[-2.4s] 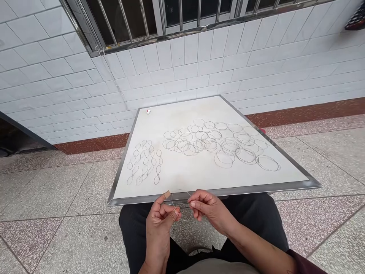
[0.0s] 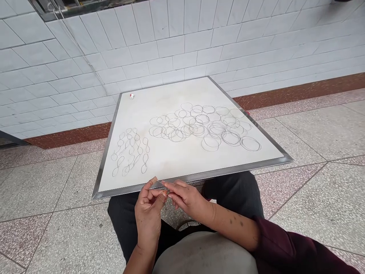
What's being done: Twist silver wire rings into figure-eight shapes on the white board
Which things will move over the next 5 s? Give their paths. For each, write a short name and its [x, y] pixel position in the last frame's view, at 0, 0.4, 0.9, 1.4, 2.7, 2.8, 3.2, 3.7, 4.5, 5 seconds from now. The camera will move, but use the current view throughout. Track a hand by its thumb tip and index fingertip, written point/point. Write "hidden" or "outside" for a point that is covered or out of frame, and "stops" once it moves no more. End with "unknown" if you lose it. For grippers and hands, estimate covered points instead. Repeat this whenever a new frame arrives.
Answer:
silver wire ring: [165, 193] [165, 192] [165, 191] [166, 192] [167, 190] [168, 189] [173, 194] [170, 194] stops
left hand: [165, 191]/[156, 179] [164, 189]/[155, 177] [165, 187]/[155, 176] [167, 188]/[157, 175] [171, 191]/[156, 173] [173, 194]/[158, 173] [175, 196]/[163, 174] [170, 192]/[159, 175] [173, 194]/[160, 175] [170, 189]/[157, 176]
right hand: [171, 197]/[160, 184] [170, 197]/[160, 183] [168, 198]/[160, 181] [168, 201]/[161, 184] [173, 187]/[171, 186] [175, 183]/[169, 180] [170, 184]/[170, 186] [169, 185]/[171, 181] [171, 194]/[173, 184] [169, 189]/[172, 181]

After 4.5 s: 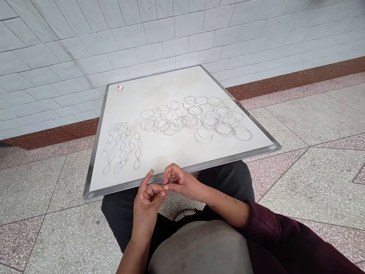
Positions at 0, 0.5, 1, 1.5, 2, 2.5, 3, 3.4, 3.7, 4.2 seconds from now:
silver wire ring: [164, 190] [163, 188] [162, 186] stops
left hand: [166, 190]/[152, 171] [163, 185]/[149, 172] [162, 184]/[148, 175] [164, 182]/[150, 172] [163, 184]/[149, 173] [163, 184]/[152, 174] [164, 186]/[154, 174] [161, 186]/[155, 177] stops
right hand: [164, 190]/[166, 179] [162, 185]/[165, 177] [163, 183]/[164, 174] [164, 181]/[165, 170] [161, 183]/[164, 183] [161, 184]/[164, 185] [163, 184]/[166, 183] stops

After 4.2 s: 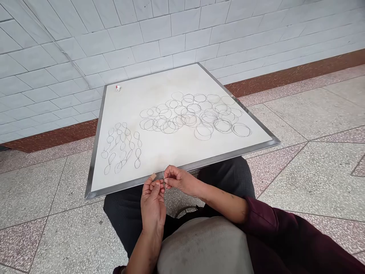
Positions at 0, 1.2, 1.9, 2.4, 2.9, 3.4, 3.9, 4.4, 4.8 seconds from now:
silver wire ring: [163, 182] [165, 179] [166, 180] [168, 179] [169, 178] [165, 178] [150, 158] [149, 157] [148, 160]
left hand: [160, 181]/[154, 176] [158, 181]/[153, 172] [161, 182]/[159, 174] [165, 183]/[157, 171] [164, 182]/[161, 174] [161, 182]/[157, 174] [144, 188]/[141, 183] [143, 185]/[142, 181] [136, 169]/[134, 165]
right hand: [163, 182]/[166, 180] [166, 174]/[169, 172] [168, 173]/[171, 171] [169, 174]/[171, 172] [169, 173]/[172, 171] [167, 172]/[168, 170] [151, 160]/[151, 156] [148, 157]/[150, 152] [145, 160]/[148, 156]

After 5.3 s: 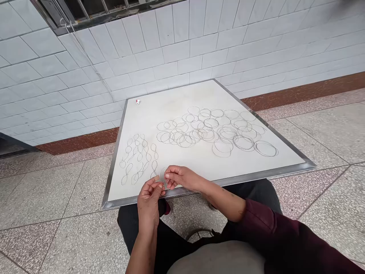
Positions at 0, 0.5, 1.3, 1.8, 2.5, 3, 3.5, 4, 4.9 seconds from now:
silver wire ring: [165, 184] [168, 192] [174, 200] [176, 203] [179, 205] stops
left hand: [163, 183]/[158, 177] [167, 189]/[161, 181] [178, 198]/[171, 187] [180, 203]/[173, 189] [180, 201]/[174, 197] [182, 202]/[170, 192] [183, 202]/[174, 191] [184, 204]/[176, 192] [184, 201]/[177, 195]
right hand: [164, 176]/[166, 180] [168, 186]/[168, 185] [174, 196]/[175, 195] [177, 199]/[177, 198] [177, 199]/[179, 199] [178, 199]/[180, 198] [181, 197]/[180, 195] [183, 200]/[183, 198] [181, 199]/[180, 197]

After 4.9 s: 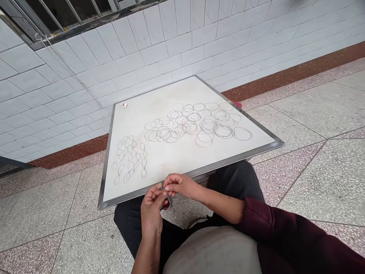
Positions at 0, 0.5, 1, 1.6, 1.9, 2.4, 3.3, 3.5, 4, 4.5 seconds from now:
left hand: [167, 190]/[163, 186] [169, 190]/[160, 182] [167, 189]/[159, 181] [167, 189]/[157, 181] [167, 188]/[157, 179] [166, 188]/[155, 179] [169, 193]/[156, 181] [169, 193]/[155, 181] [158, 190]/[153, 183] [163, 191]/[155, 183]

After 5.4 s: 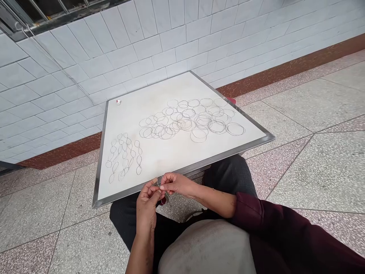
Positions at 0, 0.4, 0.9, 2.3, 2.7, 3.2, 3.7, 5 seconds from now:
silver wire ring: [161, 190] [161, 190] [159, 188] [161, 186] [161, 190] [160, 192] [153, 187] [146, 177]
left hand: [163, 188]/[157, 180] [166, 190]/[157, 179] [161, 188]/[151, 179] [162, 186]/[154, 180] [160, 189]/[152, 181] [162, 191]/[154, 183] [154, 184]/[148, 177] [142, 175]/[143, 171]
right hand: [158, 188]/[163, 186] [158, 187]/[164, 185] [159, 188]/[162, 187] [160, 186]/[164, 184] [159, 194]/[161, 189] [159, 193]/[163, 188] [151, 177]/[156, 177] [147, 170]/[150, 171]

